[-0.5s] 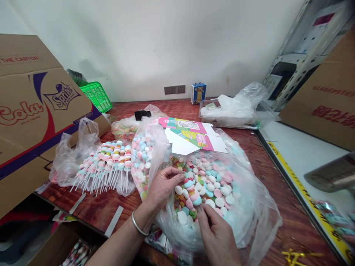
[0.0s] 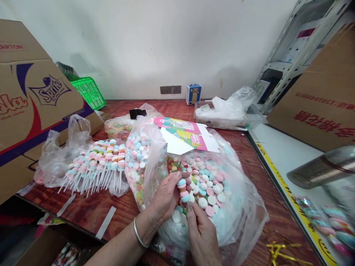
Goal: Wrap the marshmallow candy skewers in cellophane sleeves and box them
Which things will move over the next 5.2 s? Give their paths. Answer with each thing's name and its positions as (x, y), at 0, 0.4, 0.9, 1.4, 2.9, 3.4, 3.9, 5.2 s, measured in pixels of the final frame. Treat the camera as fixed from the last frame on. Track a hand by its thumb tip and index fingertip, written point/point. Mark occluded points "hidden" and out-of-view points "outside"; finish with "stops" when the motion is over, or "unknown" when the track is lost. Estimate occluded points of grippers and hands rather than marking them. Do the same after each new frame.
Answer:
marshmallow skewer: (184, 191) (187, 186) (206, 170) (211, 175) (201, 191) (189, 189) (177, 193) hidden
pale marshmallow piece: hidden hidden hidden (201, 178) (191, 173) (183, 172) (170, 182) hidden
left hand: (180, 171)/(188, 174) (186, 173)/(193, 177) (197, 173)/(199, 174) (202, 174)/(202, 175) (192, 177)/(195, 170) (183, 163)/(186, 166) (172, 177)/(180, 182) (116, 177)/(117, 163)
right hand: (188, 207)/(181, 206) (190, 195)/(187, 203) (205, 179)/(205, 183) (203, 184)/(207, 195) (206, 207)/(203, 218) (195, 207)/(191, 209) (177, 211)/(172, 201) unknown

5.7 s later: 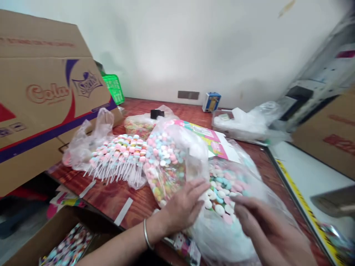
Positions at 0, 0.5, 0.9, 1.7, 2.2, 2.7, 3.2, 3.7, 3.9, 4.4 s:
large clear bag of marshmallows: (208, 188) (210, 186) (206, 181) (209, 185) (201, 182) (204, 180) (206, 182) (201, 180) (195, 179) (200, 185)
left hand: (201, 202)/(210, 182) (237, 205)/(233, 184) (209, 179)/(221, 169) (188, 193)/(192, 198) (174, 204)/(180, 211) (187, 194)/(194, 196) (227, 193)/(230, 180) (220, 172)/(220, 170) (244, 239)/(274, 229) (216, 167)/(221, 165)
right hand: (233, 211)/(230, 202) (267, 252)/(266, 235) (217, 179)/(209, 178) (210, 176)/(209, 177) (178, 157)/(177, 157) (214, 164)/(212, 171) (296, 208)/(306, 191) (223, 182)/(216, 178) (216, 169)/(218, 166) (221, 159)/(217, 152)

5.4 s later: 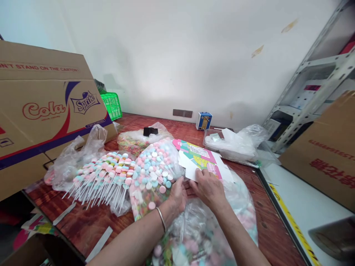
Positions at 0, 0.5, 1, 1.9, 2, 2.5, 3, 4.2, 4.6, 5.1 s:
large clear bag of marshmallows: (191, 207) (189, 209) (185, 207) (187, 213) (186, 220) (187, 211) (190, 198) (174, 209) stops
flat colorful candy carton: (202, 162) (200, 159) (196, 189) (192, 177) stops
printed cellophane sleeve: hidden hidden hidden hidden hidden hidden hidden hidden (158, 257) outside
left hand: (184, 176)/(195, 179) (185, 177)/(194, 179) (178, 174)/(188, 177) (174, 203)/(179, 192) (159, 227)/(167, 218) (155, 248)/(166, 227) (171, 232)/(178, 216) outside/(162, 237) outside/(161, 237) outside/(160, 255)
right hand: (192, 179)/(197, 175) (205, 173)/(202, 171) (213, 245)/(203, 224) outside outside (189, 263)/(183, 241) (199, 239)/(194, 221) (169, 257)/(166, 251) (169, 258)/outside outside

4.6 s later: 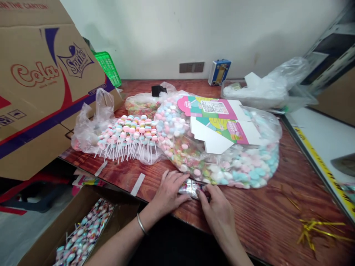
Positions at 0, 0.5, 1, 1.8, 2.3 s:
printed cellophane sleeve: (190, 188) (240, 199) (216, 185) (196, 180) (191, 179)
left hand: (190, 198)/(189, 176) (194, 201)/(193, 186) (211, 179)/(214, 176) (201, 175)/(196, 178) (193, 170)/(189, 175)
right hand: (199, 188)/(202, 194) (245, 201)/(246, 197) (233, 200)/(233, 191) (213, 193)/(215, 206) (209, 193)/(212, 185)

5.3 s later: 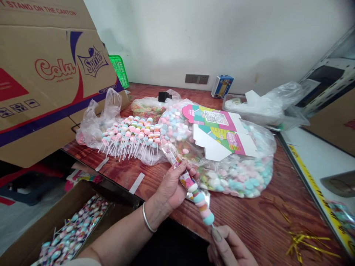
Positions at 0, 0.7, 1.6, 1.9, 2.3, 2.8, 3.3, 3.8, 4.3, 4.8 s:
marshmallow skewer: hidden (203, 203) (199, 199) (200, 197) (198, 194) (197, 190) (194, 188) (189, 186) (188, 184) (188, 180)
printed cellophane sleeve: (179, 166) (184, 169) (186, 169) (187, 169) (186, 167) (189, 169) (187, 170) (185, 176) (186, 177) (187, 179)
left hand: (188, 161)/(186, 166) (195, 165)/(193, 171) (197, 166)/(196, 172) (196, 165)/(197, 171) (193, 166)/(197, 172) (199, 169)/(202, 176) (196, 167)/(197, 170) (188, 162)/(193, 166) (189, 162)/(188, 166) (187, 160)/(190, 169)

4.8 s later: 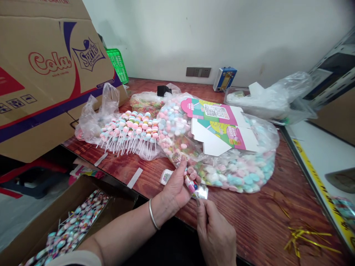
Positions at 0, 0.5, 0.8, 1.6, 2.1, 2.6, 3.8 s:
marshmallow skewer: (185, 174) (188, 166) (184, 163) (214, 192) (203, 171) (213, 185) (216, 172)
printed cellophane sleeve: (184, 174) (189, 169) (186, 167) (214, 194) (203, 173) (212, 185) (214, 173)
left hand: (184, 155)/(187, 163) (203, 171)/(202, 182) (201, 172)/(208, 182) (217, 213)/(224, 215) (208, 184)/(206, 187) (206, 189)/(204, 193) (209, 178)/(208, 179)
right hand: (199, 207)/(197, 206) (198, 201)/(192, 200) (198, 199)/(203, 184) (226, 217)/(217, 228) (273, 213)/(266, 208) (290, 202)/(283, 204) (209, 183)/(207, 185)

